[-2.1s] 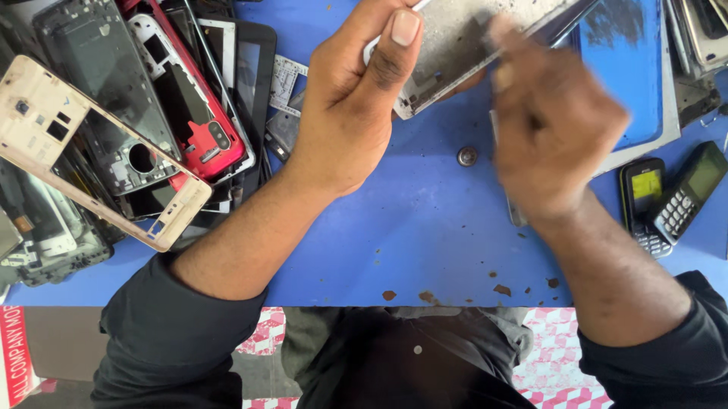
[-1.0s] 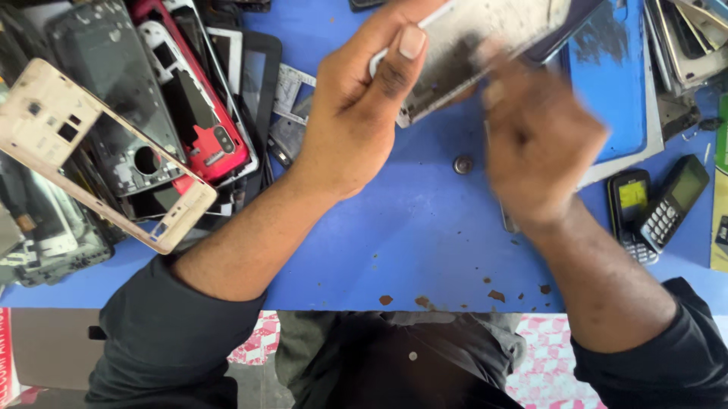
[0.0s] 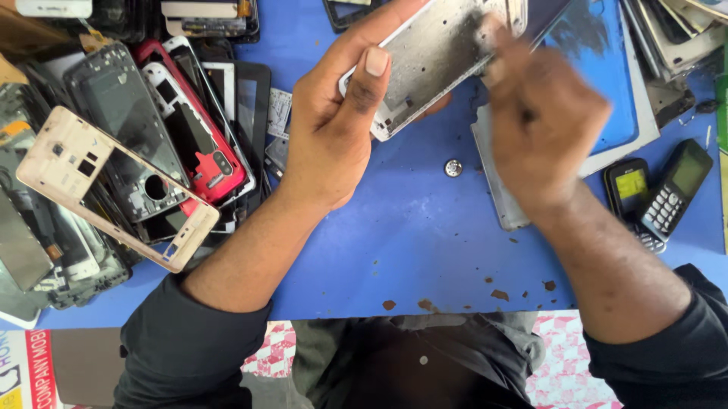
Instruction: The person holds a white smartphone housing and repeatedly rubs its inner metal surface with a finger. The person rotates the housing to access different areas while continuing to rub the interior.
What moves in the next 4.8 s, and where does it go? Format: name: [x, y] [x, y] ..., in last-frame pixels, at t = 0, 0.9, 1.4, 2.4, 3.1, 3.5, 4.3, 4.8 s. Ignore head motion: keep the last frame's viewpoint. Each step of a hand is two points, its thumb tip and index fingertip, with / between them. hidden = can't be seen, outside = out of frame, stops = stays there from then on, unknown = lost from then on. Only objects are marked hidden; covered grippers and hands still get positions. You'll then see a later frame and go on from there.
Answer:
white smartphone housing: [435, 59] [432, 45] [431, 43] [421, 40] [431, 40] [450, 58] [386, 112] [406, 102]
small metal scraper tool: hidden hidden hidden [473, 3] outside [483, 15] [424, 77] [392, 110]
left hand: [373, 64]/[411, 23] [366, 55]/[405, 11] [360, 54]/[403, 11] [349, 48]/[395, 7] [366, 63]/[400, 13] [408, 90]/[426, 35] [307, 57]/[412, 22] [332, 80]/[433, 25]
right hand: [498, 62]/[495, 23] [495, 62]/[496, 23] [497, 74]/[484, 33] [487, 67]/[493, 25] [494, 64]/[510, 19] [485, 69]/[498, 31] [443, 126]/[425, 95] [434, 146]/[412, 117]

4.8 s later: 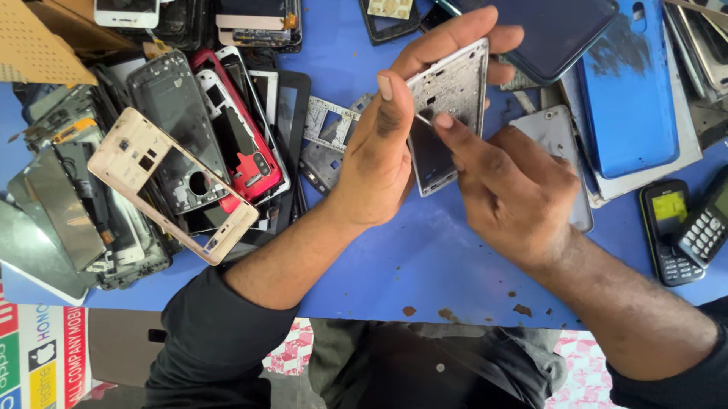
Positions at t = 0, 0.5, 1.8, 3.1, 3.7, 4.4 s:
white smartphone housing: [444, 114] [451, 118] [456, 112] [446, 114] [439, 139] [439, 171]
small metal scraper tool: [427, 119] [442, 109] [433, 116] hidden [436, 112] [429, 166]
left hand: [376, 91]/[474, 40] [380, 94]/[467, 45] [379, 92]/[466, 43] [381, 85]/[454, 49] [371, 88]/[465, 51] [380, 95]/[508, 94]
right hand: [465, 157]/[446, 127] [487, 147]/[463, 112] [481, 145]/[458, 116] [491, 127]/[482, 95] [476, 150]/[456, 121] [490, 164]/[460, 159]

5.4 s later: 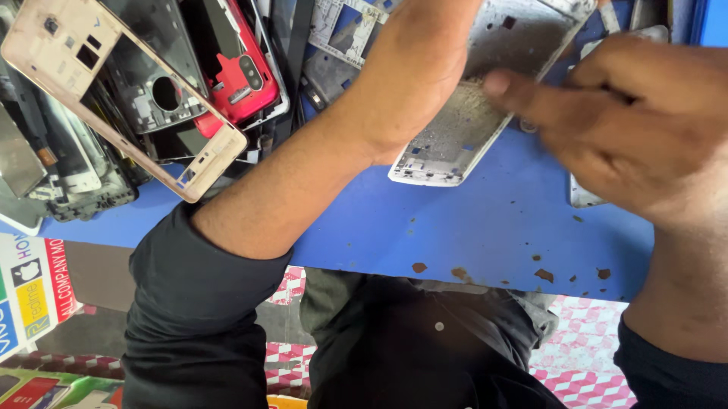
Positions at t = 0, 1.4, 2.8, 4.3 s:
white smartphone housing: [483, 85] [472, 45] [487, 55] [487, 57]
small metal scraper tool: [473, 82] [452, 120] hidden [474, 69]
left hand: [492, 17]/outside outside outside outside
right hand: [515, 136]/[497, 115] [516, 130]/[499, 125] [536, 97]/[520, 70] [514, 111]/[513, 61]

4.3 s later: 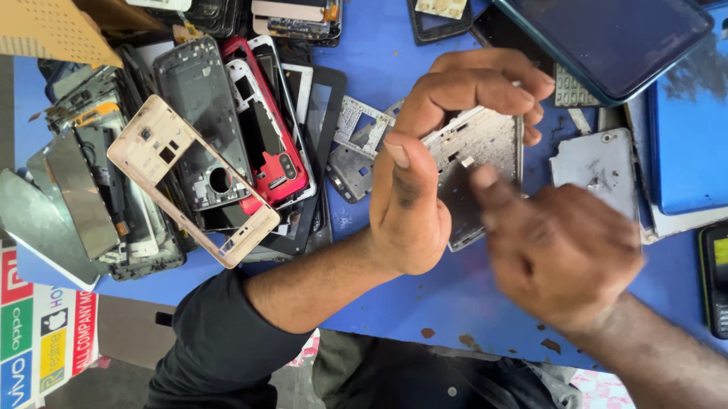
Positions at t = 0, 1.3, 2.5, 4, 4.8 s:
white smartphone housing: [469, 173] [492, 171] [487, 170] [480, 165] [471, 158]
small metal scraper tool: [469, 164] [515, 112] [479, 154] [479, 150] [462, 156]
left hand: [394, 142]/[510, 115] [427, 163]/[521, 97] [404, 164]/[529, 96] [397, 152]/[514, 93] [385, 129]/[494, 78]
right hand: [507, 195]/[499, 161] [523, 174]/[519, 147] [508, 193]/[497, 163] [503, 193]/[493, 167] [483, 194]/[482, 182]

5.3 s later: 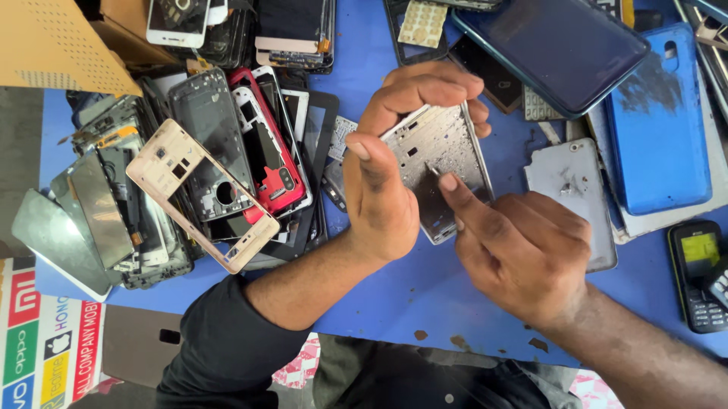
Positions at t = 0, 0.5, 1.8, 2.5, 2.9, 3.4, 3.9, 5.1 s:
white smartphone housing: [438, 168] [440, 168] [438, 167] [436, 183] [430, 173] [436, 172] [441, 182] [437, 182]
small metal scraper tool: [435, 172] [443, 169] [433, 182] [418, 210] [417, 205] [414, 206] [414, 205] [477, 136]
left hand: [352, 148]/[453, 110] [369, 156]/[466, 115] [341, 183]/[431, 132] [349, 170]/[443, 138] [356, 149]/[447, 126] [354, 163]/[445, 138] [353, 174]/[441, 146] [366, 153]/[452, 135]
right hand: [474, 205]/[459, 172] [489, 205]/[465, 176] [464, 223]/[457, 184] [462, 240]/[440, 211] [468, 241]/[439, 207] [459, 239]/[436, 207] [463, 230]/[442, 192] [486, 195]/[474, 168]

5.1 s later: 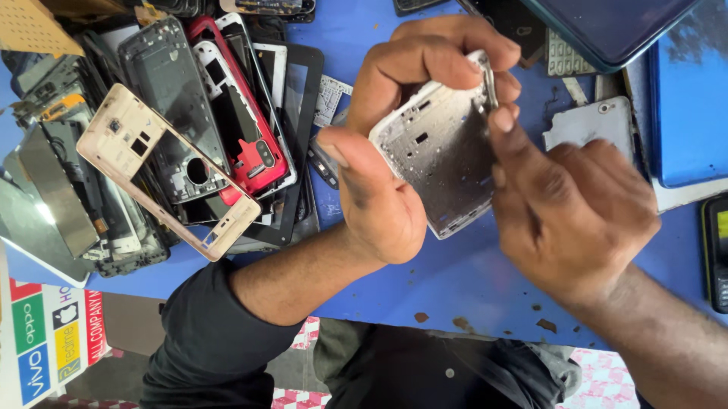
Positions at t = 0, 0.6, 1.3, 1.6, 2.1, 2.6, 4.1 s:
white smartphone housing: [444, 153] [463, 153] [415, 114] [447, 141] [420, 111] [424, 112] [376, 91]
small metal scraper tool: [490, 93] [473, 131] [451, 117] [491, 86] [445, 125] [451, 133] [436, 122]
left hand: [354, 119]/[462, 93] [382, 117]/[484, 97] [328, 69]/[428, 61] [377, 71]/[468, 81] [355, 52]/[428, 61] [366, 51]/[434, 61] [305, 92]/[229, 48]
right hand: [497, 164]/[486, 132] [500, 160]/[483, 137] [487, 169]/[467, 128] [504, 145]/[489, 107] [474, 171]/[454, 128] [487, 174]/[461, 150] [475, 172]/[454, 130]

